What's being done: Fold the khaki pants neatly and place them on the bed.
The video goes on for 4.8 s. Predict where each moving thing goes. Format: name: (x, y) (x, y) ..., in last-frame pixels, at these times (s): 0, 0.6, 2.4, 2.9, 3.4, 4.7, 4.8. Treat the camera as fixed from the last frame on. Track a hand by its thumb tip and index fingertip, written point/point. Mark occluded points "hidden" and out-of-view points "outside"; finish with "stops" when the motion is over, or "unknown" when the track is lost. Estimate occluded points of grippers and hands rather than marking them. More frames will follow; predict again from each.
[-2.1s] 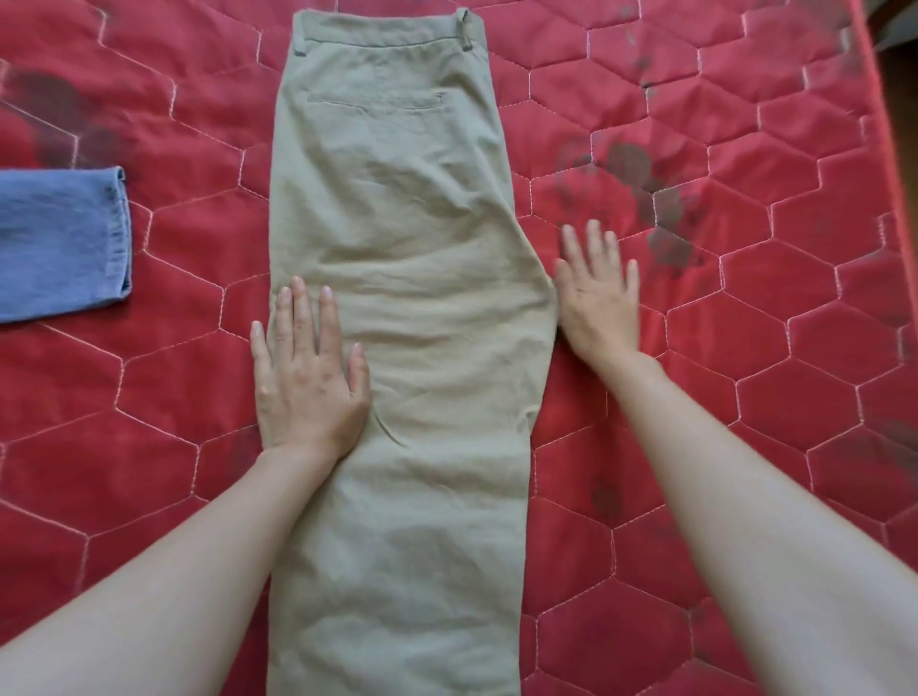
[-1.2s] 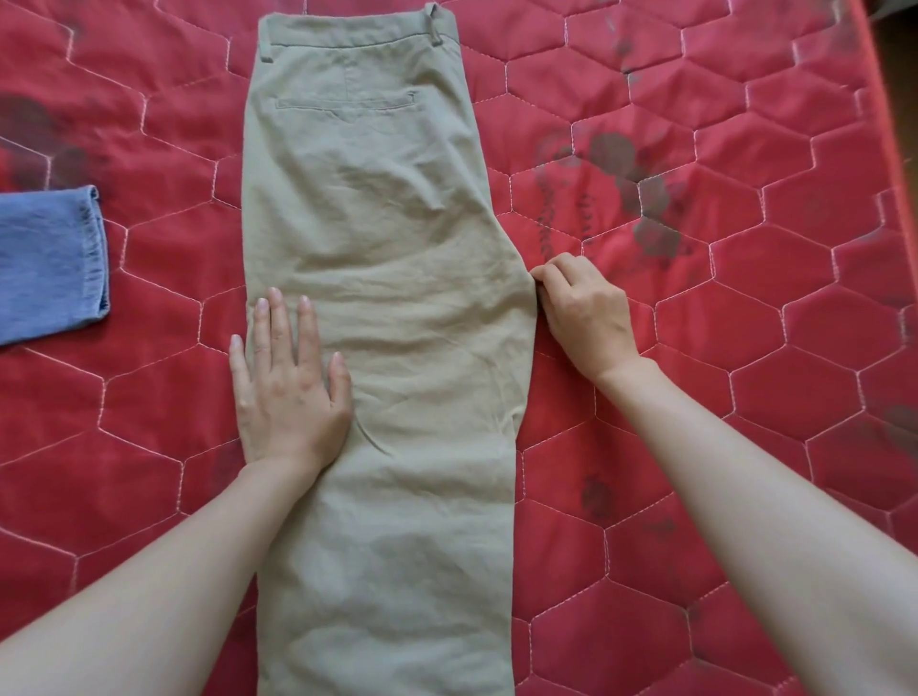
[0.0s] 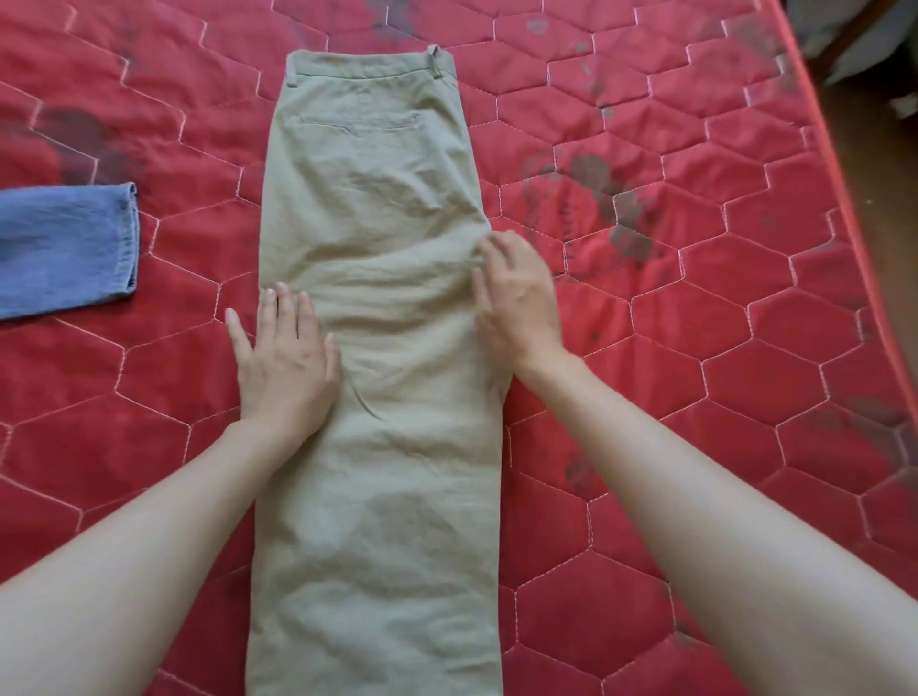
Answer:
khaki pants: (384, 399) (396, 382) (372, 606) (373, 607) (373, 607) (375, 634) (376, 617)
left hand: (321, 334)/(292, 292) (341, 333)/(293, 292) outside unknown
right hand: (481, 267)/(483, 240) (461, 242)/(485, 194) outside unknown

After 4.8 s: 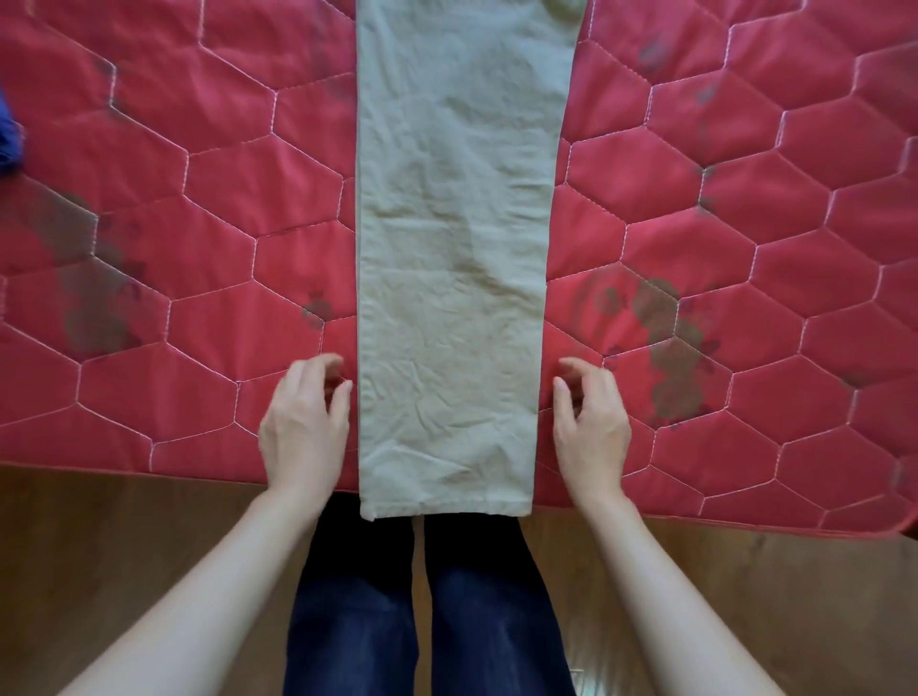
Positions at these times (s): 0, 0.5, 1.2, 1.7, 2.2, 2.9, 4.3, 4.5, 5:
khaki pants: (465, 86) (465, 85) outside (462, 71) (454, 151) (455, 129) (459, 133) (455, 147) (451, 168)
left hand: (347, 385)/(343, 364) (364, 326)/(396, 333) (370, 30)/(376, 52) (377, 325)/(370, 326) (366, 277)/(366, 272) (362, 138)/(349, 140) (437, 297)/(440, 256) (410, 357)/(406, 304) (407, 358)/(404, 301)
right hand: (559, 381)/(560, 365) (516, 345)/(482, 354) (551, 17)/(540, 47) (514, 315)/(508, 320) (509, 292)/(515, 286) (510, 157)/(526, 158) (510, 97)/(524, 92) (507, 99)/(527, 90) (418, 305)/(427, 245)

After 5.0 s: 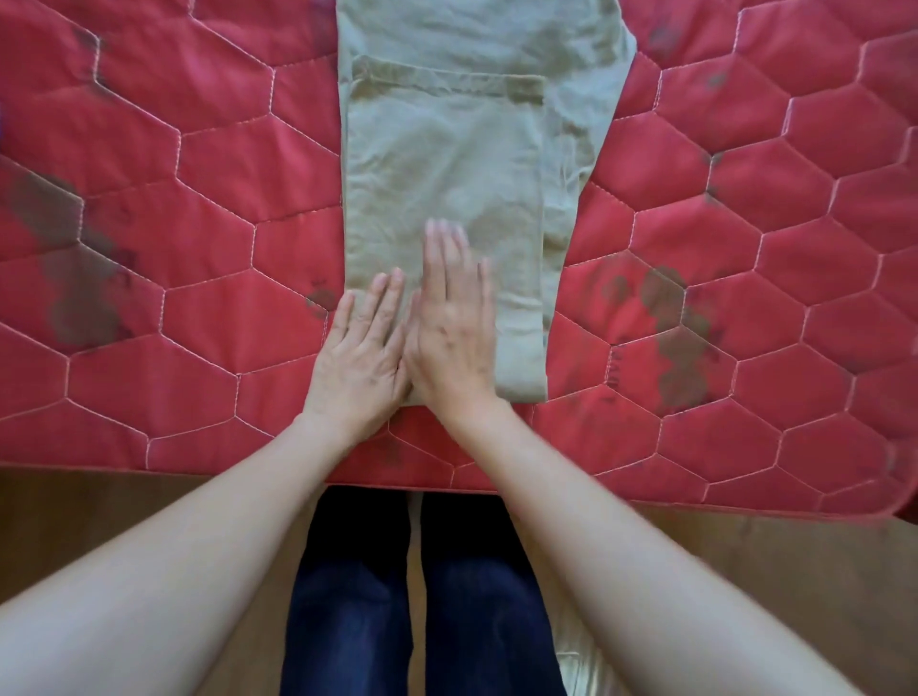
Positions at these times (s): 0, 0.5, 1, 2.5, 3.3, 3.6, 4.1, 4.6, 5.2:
khaki pants: (459, 151) (459, 156) (462, 104) outside (441, 141) (438, 158) (436, 168) (438, 173) (439, 176)
left hand: (412, 348)/(409, 289) (433, 396)/(424, 312) (341, 328)/(371, 320) outside (370, 283)/(345, 257) (382, 296)/(385, 228) (362, 269)/(342, 208) (425, 169)/(426, 92) (414, 81)/outside
right hand: (428, 293)/(436, 231) (484, 397)/(519, 326) (537, 348)/(522, 337) outside (532, 251)/(550, 239) (507, 231)/(525, 180) (535, 263)/(560, 214) (441, 143)/(437, 77) (453, 50)/outside

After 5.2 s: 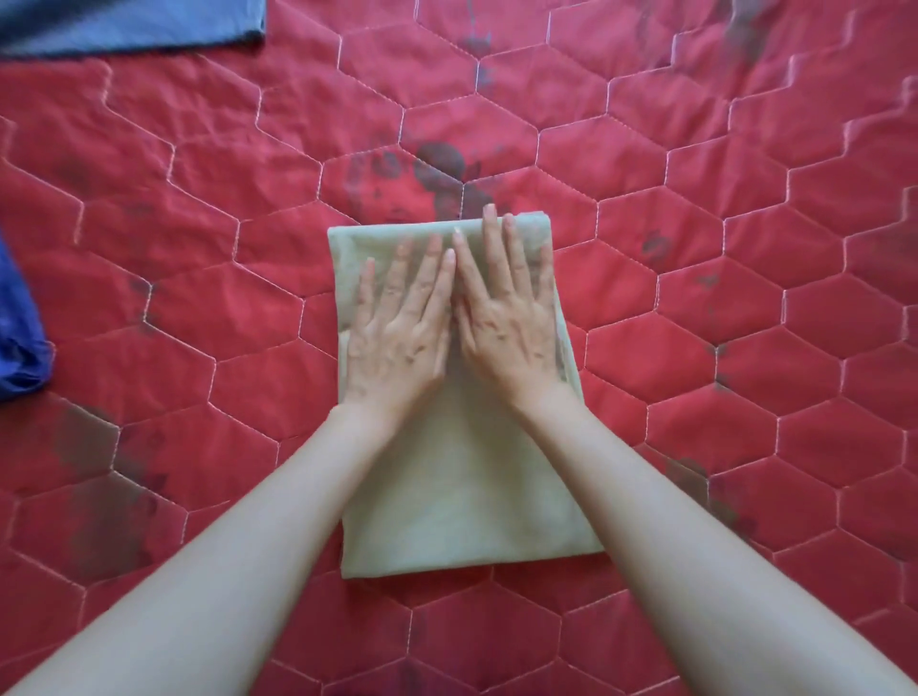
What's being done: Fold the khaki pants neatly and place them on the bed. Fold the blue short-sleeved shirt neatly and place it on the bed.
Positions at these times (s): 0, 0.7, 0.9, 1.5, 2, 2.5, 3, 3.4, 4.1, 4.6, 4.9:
khaki pants: (456, 395) (449, 397) (446, 402) (464, 460) (465, 463) (684, 497) (705, 495) (697, 494) (727, 483) stops
left hand: (432, 313)/(434, 253) (455, 253)/(442, 205) (435, 252)/(449, 202) (332, 495)/(288, 433) (344, 465)/(311, 412) (613, 524)/(600, 457) (752, 543)/(752, 481) (646, 511)/(640, 456) (335, 628)/(313, 575) outside outside
right hand: (467, 287)/(471, 234) (522, 316)/(564, 270) (512, 337)/(557, 283) (540, 464)/(593, 417) (587, 479)/(625, 424) (840, 525)/(883, 478) (745, 512)/(762, 456) (799, 505)/(821, 458) (517, 554)/(511, 524) outside outside

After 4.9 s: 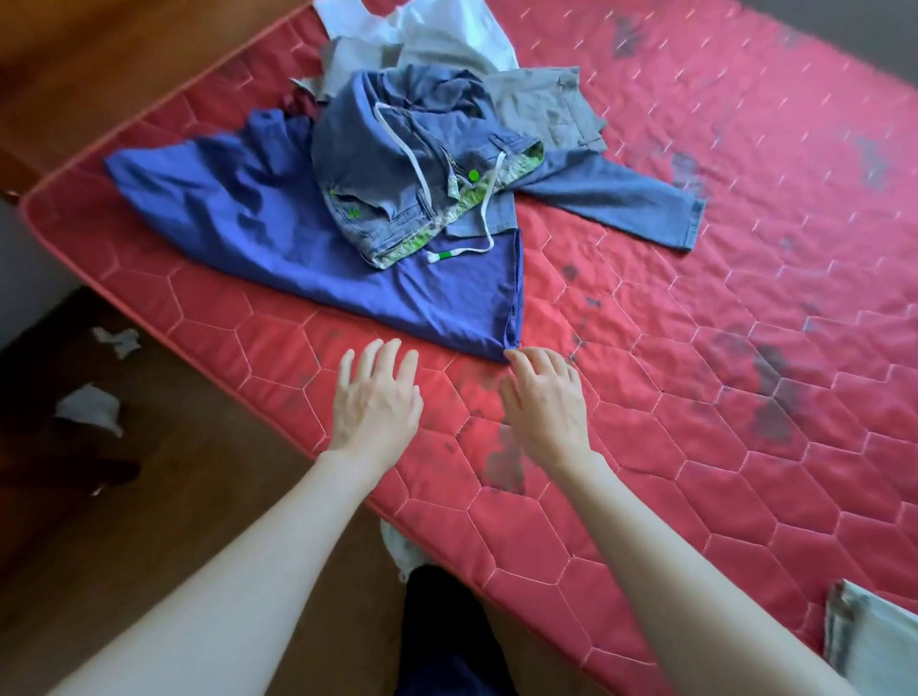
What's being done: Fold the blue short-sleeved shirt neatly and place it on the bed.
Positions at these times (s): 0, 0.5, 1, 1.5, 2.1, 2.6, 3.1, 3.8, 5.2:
blue short-sleeved shirt: (308, 244) (308, 244) (311, 268) (390, 378) (451, 451) (451, 451) (406, 428) (388, 423) hidden
left hand: (407, 394)/(403, 360) (386, 339)/(397, 303) (379, 332)/(388, 329) (434, 507)/(447, 508) (497, 516)/(497, 490) (336, 377)/(337, 345) (279, 377)/(277, 362) (245, 391)/(243, 413) unknown
right hand: (512, 374)/(512, 356) (479, 366)/(483, 329) (499, 363)/(491, 363) (579, 549)/(571, 542) (613, 586)/(603, 547) (422, 381)/(433, 349) (334, 371)/(308, 338) (272, 374)/(282, 359) unknown

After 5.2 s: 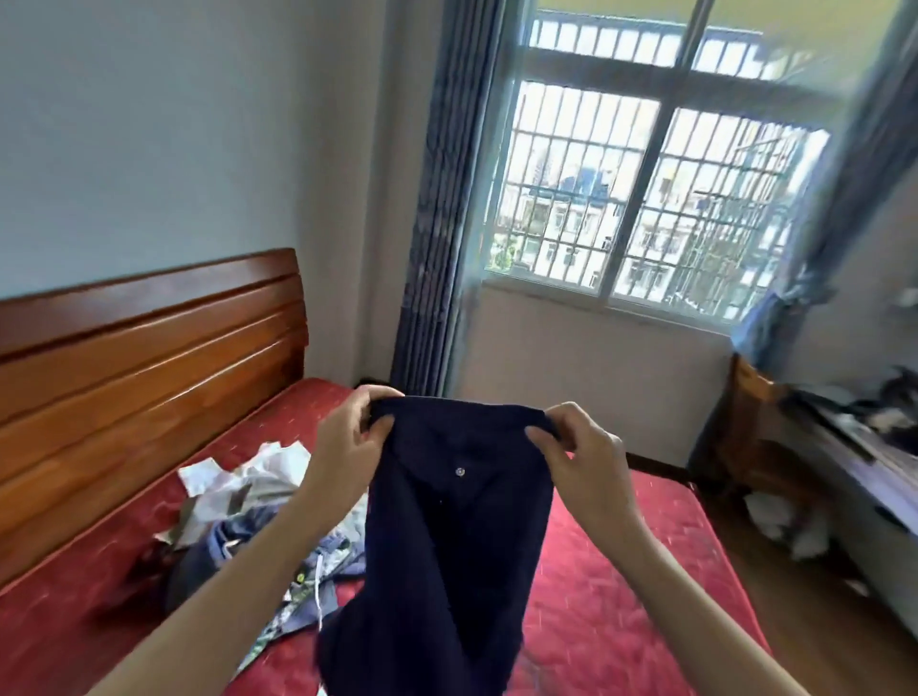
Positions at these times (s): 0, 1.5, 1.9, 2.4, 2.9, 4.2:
blue short-sleeved shirt: (448, 560) (460, 497) (454, 521) (493, 534) (495, 516) (545, 548)
left hand: (384, 425)/(402, 403) (491, 358)/(507, 338) (507, 376)/(514, 338) (491, 471)/(511, 465) (472, 423)/(473, 413) (545, 540)/(535, 520)
right hand: (530, 432)/(540, 440) (524, 386)/(503, 360) (499, 386)/(503, 364) (558, 377)/(559, 353) (604, 382)/(609, 358) (588, 387)/(598, 367)

